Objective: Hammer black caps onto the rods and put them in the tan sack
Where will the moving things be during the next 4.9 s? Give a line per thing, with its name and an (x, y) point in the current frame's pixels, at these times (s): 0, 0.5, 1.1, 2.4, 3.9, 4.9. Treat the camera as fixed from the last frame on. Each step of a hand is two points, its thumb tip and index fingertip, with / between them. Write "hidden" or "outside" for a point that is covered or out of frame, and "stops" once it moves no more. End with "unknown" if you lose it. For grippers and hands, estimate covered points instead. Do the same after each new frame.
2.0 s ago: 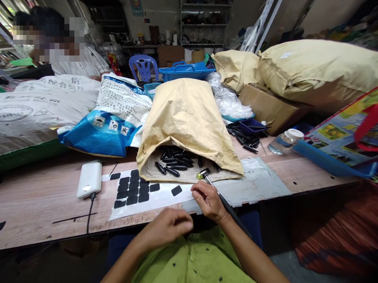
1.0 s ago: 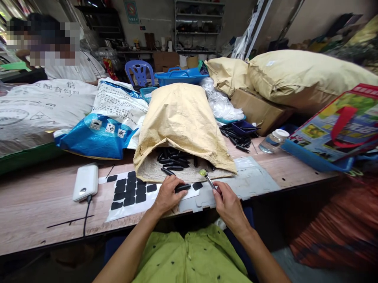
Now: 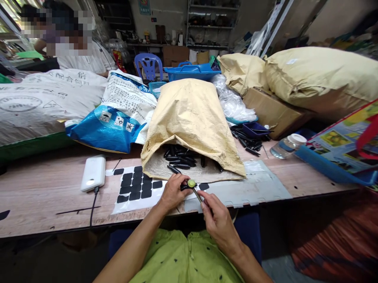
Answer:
small mallet with yellow tip and black handle: (206, 207) (221, 195) (223, 196) (223, 196) (223, 198) (211, 197)
short black rod: (186, 186) (188, 184) (191, 186) (192, 201) hidden hidden
short black rod: (174, 170) (174, 170) (174, 170) (174, 170) (185, 179) (187, 180)
left hand: (191, 188)/(191, 181) (189, 183)/(191, 184) (191, 185)/(192, 189) (190, 203)/(193, 204) (185, 180)/(185, 177) (190, 182)/(192, 177)
right hand: (205, 202)/(198, 191) (217, 189)/(211, 180) (194, 190)/(193, 188) (203, 192)/(197, 195) (208, 186)/(206, 185) (209, 190)/(203, 185)

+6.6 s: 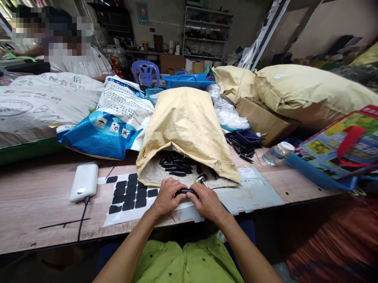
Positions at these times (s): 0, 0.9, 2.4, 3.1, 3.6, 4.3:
short black rod: (178, 174) (178, 174) (178, 175) (182, 185) stops
left hand: (188, 194)/(188, 190) (184, 193)/(187, 190) (179, 179)/(180, 172) (184, 187)/(183, 181) (182, 189)/(183, 184) (183, 187)/(182, 182)
right hand: (189, 193)/(191, 194) (186, 191)/(190, 197) (197, 238)/(197, 236) (189, 237)/(185, 239) (205, 194)/(202, 190) (213, 195)/(213, 193)

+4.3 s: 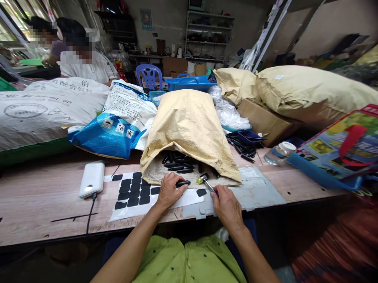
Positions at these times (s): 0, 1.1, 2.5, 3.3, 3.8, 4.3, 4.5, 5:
small mallet with yellow tip and black handle: (219, 200) (205, 199) (216, 202) stops
short black rod: (183, 183) (183, 184) (184, 189) (184, 194) hidden hidden hidden hidden
short black rod: hidden hidden hidden hidden hidden (170, 163) (170, 171) (183, 179)
left hand: (185, 185)/(184, 181) (185, 184)/(184, 181) (185, 191)/(187, 189) (189, 194)/(187, 196) (168, 164)/(170, 161) (168, 167)/(168, 165) (172, 172)/(171, 168) (185, 181)/(188, 176)
right hand: (214, 193)/(214, 191) (202, 192)/(199, 192) (190, 191)/(190, 193) (189, 199)/(190, 200) unknown

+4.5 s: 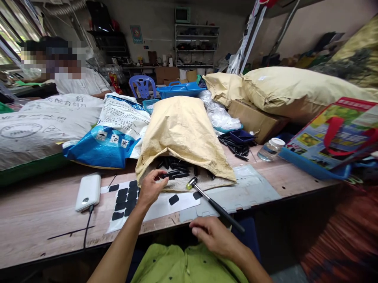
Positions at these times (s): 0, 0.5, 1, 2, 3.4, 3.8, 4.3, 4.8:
small mallet with yellow tip and black handle: (213, 203) (212, 203) (208, 200) (194, 202) hidden hidden hidden hidden
short black rod: (165, 176) (178, 184) (179, 185) (178, 184) (179, 189) stops
left hand: (166, 177)/(166, 174) (181, 185)/(183, 180) (182, 186)/(182, 183) (181, 187)/(179, 175) (178, 184)/(175, 195) (179, 184)/(174, 195) (181, 189)/(181, 192) (180, 188)/(179, 193)
right hand: (195, 228)/(191, 231) (205, 198)/(205, 194) (207, 195)/(204, 196) (192, 196)/(188, 197) (180, 192)/(182, 192) (179, 192)/(182, 192) (181, 196)/(184, 192) (178, 193)/(178, 192)

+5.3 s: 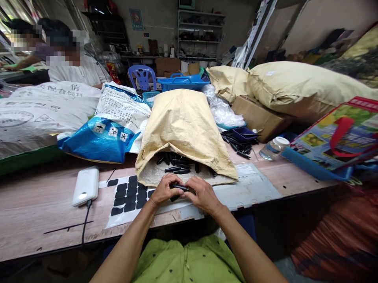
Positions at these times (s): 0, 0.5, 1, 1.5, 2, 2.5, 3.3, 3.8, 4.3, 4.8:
short black rod: (182, 187) (184, 187) (183, 187) (184, 189) (184, 190) (185, 194) (190, 211) (191, 219) (189, 216) (188, 220)
left hand: (185, 188)/(182, 186) (183, 187)/(184, 188) (182, 186)/(181, 191) (182, 185)/(177, 196) (183, 186)/(178, 197) (184, 189)/(177, 199) (195, 221)/(192, 212) (195, 224)/(188, 226) (194, 228)/(193, 216) (193, 235)/(192, 218)
right hand: (183, 192)/(185, 188) (184, 193)/(187, 190) (182, 191)/(187, 193) (184, 193)/(187, 191) (185, 195)/(186, 191) (184, 197)/(188, 197) (189, 217)/(193, 218) (189, 226)/(203, 230) (191, 221)/(195, 223) (192, 228)/(195, 222)

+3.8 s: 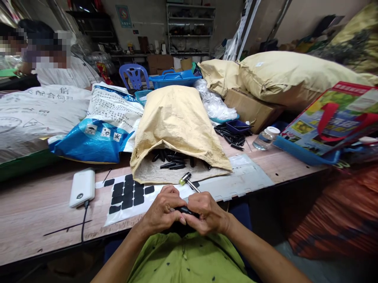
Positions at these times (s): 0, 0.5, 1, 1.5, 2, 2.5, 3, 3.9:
short black rod: (185, 210) (184, 207) (183, 212) (161, 205) (175, 222) (182, 221) (183, 218) (183, 222)
left hand: (189, 214)/(183, 216) (188, 218)/(188, 207) (188, 224)/(187, 210) (174, 207)/(174, 201) (179, 233)/(182, 218) (179, 221)/(183, 220) (181, 219)/(186, 217) (180, 226)/(185, 217)
right hand: (183, 216)/(197, 219) (185, 212)/(190, 213) (188, 218)/(190, 212) (187, 231)/(191, 233) (183, 226)/(190, 231) (186, 223)/(188, 234) (187, 227)/(186, 226) (187, 229)/(184, 222)

